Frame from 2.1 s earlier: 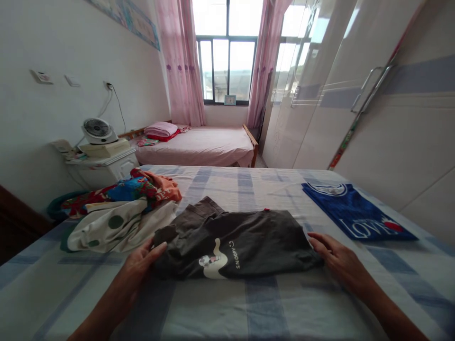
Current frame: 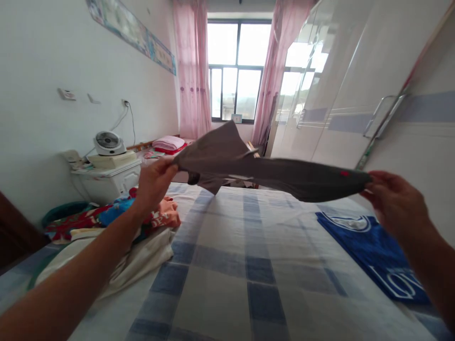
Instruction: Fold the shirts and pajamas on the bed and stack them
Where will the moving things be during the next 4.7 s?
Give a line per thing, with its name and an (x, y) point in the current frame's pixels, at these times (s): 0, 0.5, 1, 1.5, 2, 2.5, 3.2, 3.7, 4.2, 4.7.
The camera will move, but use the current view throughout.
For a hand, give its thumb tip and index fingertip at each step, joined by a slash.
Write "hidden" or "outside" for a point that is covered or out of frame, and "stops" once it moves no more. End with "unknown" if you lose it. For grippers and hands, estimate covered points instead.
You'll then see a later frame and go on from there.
dark gray printed T-shirt: (259, 170) (252, 231) (256, 234) (254, 234) (255, 248) (255, 244) (254, 268) (251, 239) (249, 246) (249, 247)
left hand: (181, 168)/(184, 165) (193, 239)/(196, 235) (194, 242)/(197, 238) (209, 240)/(210, 230) (181, 284)/(192, 273) (162, 276)/(180, 264) (157, 294)/(165, 292) (187, 232)/(187, 231) (178, 257)/(186, 245) (182, 265)/(187, 252)
right hand: (361, 187)/(369, 177) (323, 256)/(319, 247) (341, 267)/(331, 255) (335, 270)/(327, 260) (364, 312)/(345, 289) (364, 309)/(347, 291) (392, 321)/(384, 315) (321, 244)/(319, 237) (324, 255)/(317, 241) (333, 268)/(319, 245)

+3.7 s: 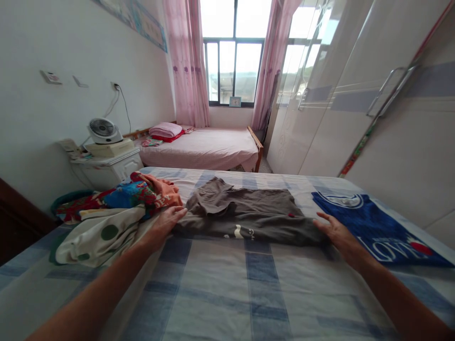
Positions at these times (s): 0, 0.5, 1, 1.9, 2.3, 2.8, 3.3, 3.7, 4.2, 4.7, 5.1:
dark gray printed T-shirt: (249, 214) (247, 219) (247, 220) (246, 219) (244, 220) (245, 219) (247, 219) (247, 219) (251, 223) (246, 226) (247, 228)
left hand: (189, 209)/(189, 209) (182, 230)/(188, 221) (186, 236)/(190, 227) (208, 217)/(213, 211) (200, 214)/(203, 204) (202, 208)/(204, 200) (223, 230)/(226, 214) (215, 205)/(216, 201) (212, 185)/(210, 185) (190, 226)/(202, 222) (183, 224)/(194, 226)
right hand: (314, 217)/(313, 212) (316, 226)/(310, 215) (323, 236)/(312, 218) (269, 223)/(265, 214) (269, 224)/(263, 213) (269, 224)/(264, 214) (268, 224)/(264, 215) (288, 208)/(288, 203) (282, 190)/(278, 189) (306, 221)/(303, 219) (309, 222)/(303, 221)

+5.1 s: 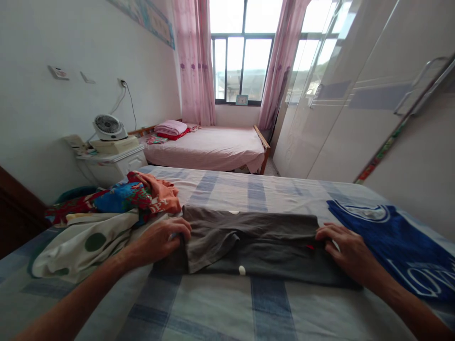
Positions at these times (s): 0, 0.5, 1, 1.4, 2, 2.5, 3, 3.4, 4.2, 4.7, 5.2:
dark gray printed T-shirt: (252, 243) (253, 241) (253, 241) (259, 242) (258, 243) (261, 244) (264, 238) (263, 237) (304, 250) (303, 248) (291, 245)
left hand: (179, 236)/(191, 239) (204, 229)/(206, 213) (205, 228)/(206, 212) (193, 229)/(195, 217) (181, 234)/(170, 249) (184, 226)/(186, 233) (193, 237)/(191, 217) (197, 238)/(196, 222) (291, 225)/(293, 216) (290, 257)/(285, 232) (281, 243)/(272, 221)
right hand: (326, 239)/(318, 237) (303, 233)/(298, 221) (322, 219)/(311, 218) (335, 235)/(334, 247) (338, 235)/(333, 243) (338, 234)/(332, 241) (242, 258)/(233, 250) (240, 267)/(231, 253) (328, 226)/(309, 225) (330, 231)/(326, 211) (290, 237)/(293, 222)

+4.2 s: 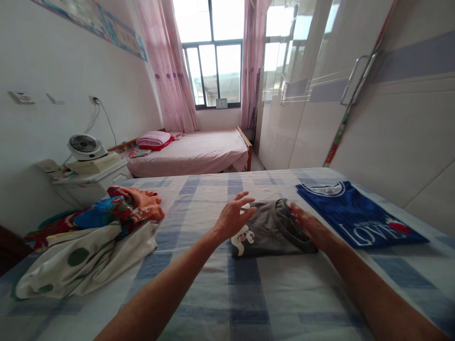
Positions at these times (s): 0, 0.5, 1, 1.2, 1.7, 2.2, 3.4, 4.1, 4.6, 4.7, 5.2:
dark gray printed T-shirt: (270, 228) (272, 228) (264, 228) (264, 228) (265, 227) (286, 252) (340, 203) (337, 214) (333, 229) stops
left hand: (256, 210)/(259, 202) (261, 237)/(258, 218) (255, 228)/(248, 211) (251, 222)/(246, 211) (245, 224)/(246, 212) (289, 281)/(295, 245) (253, 257)/(263, 256) (252, 258)/(262, 257) (254, 260)/(263, 254) (254, 260)/(263, 254) (149, 207)/(149, 199)
right hand: (288, 205)/(277, 208) (292, 209)/(290, 194) (264, 221)/(267, 208) (269, 218)/(273, 207) (264, 245)/(265, 258) (285, 260)/(283, 235) (359, 210)/(364, 209) unknown

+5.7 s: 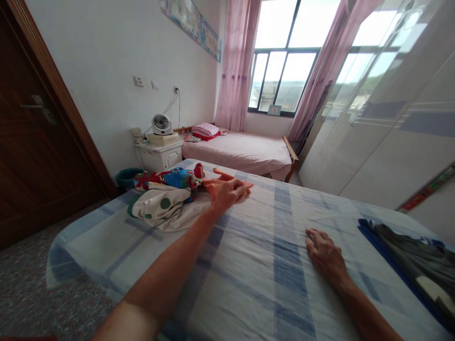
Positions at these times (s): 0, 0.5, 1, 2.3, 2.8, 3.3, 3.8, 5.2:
orange Snoopy T-shirt: (227, 185) (281, 238) (280, 237) (284, 239) (295, 249) (291, 248) (293, 244) (248, 264)
left hand: (247, 190)/(248, 195) (271, 224)/(269, 222) (266, 220)/(266, 223) (272, 223)/(271, 226) (288, 236)/(288, 240) (276, 220)/(277, 223) (271, 209)/(275, 208) (174, 199)/(162, 210)
right hand: (310, 238)/(305, 231) (305, 239)/(294, 236) (304, 238)/(298, 240) (301, 242)/(292, 235) (300, 242)/(293, 240) (321, 237)/(316, 238) (339, 231)/(334, 231) (421, 325)/(407, 304)

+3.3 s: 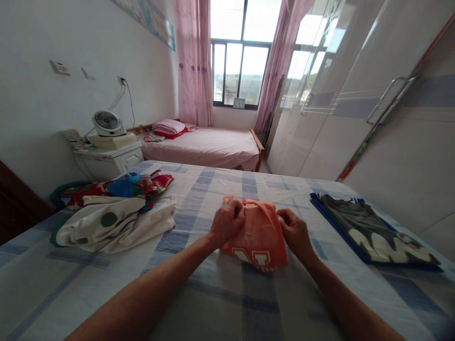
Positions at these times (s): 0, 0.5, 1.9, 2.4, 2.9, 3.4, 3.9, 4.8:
orange Snoopy T-shirt: (256, 234) (257, 230) (189, 275) (239, 206) (235, 213) (235, 209) (238, 242) (238, 242)
left hand: (240, 210)/(241, 213) (234, 201)/(238, 198) (40, 222)/(10, 245) (189, 161)/(192, 154) (183, 237)/(187, 221) (169, 197)/(174, 196) (183, 215)/(187, 214) (209, 204)/(208, 194)
right hand: (280, 218)/(277, 219) (293, 209)/(290, 210) (350, 275)/(341, 259) (302, 170)/(305, 162) (290, 261)/(290, 247) (306, 228)/(301, 222) (327, 232)/(319, 226) (286, 207)/(287, 199)

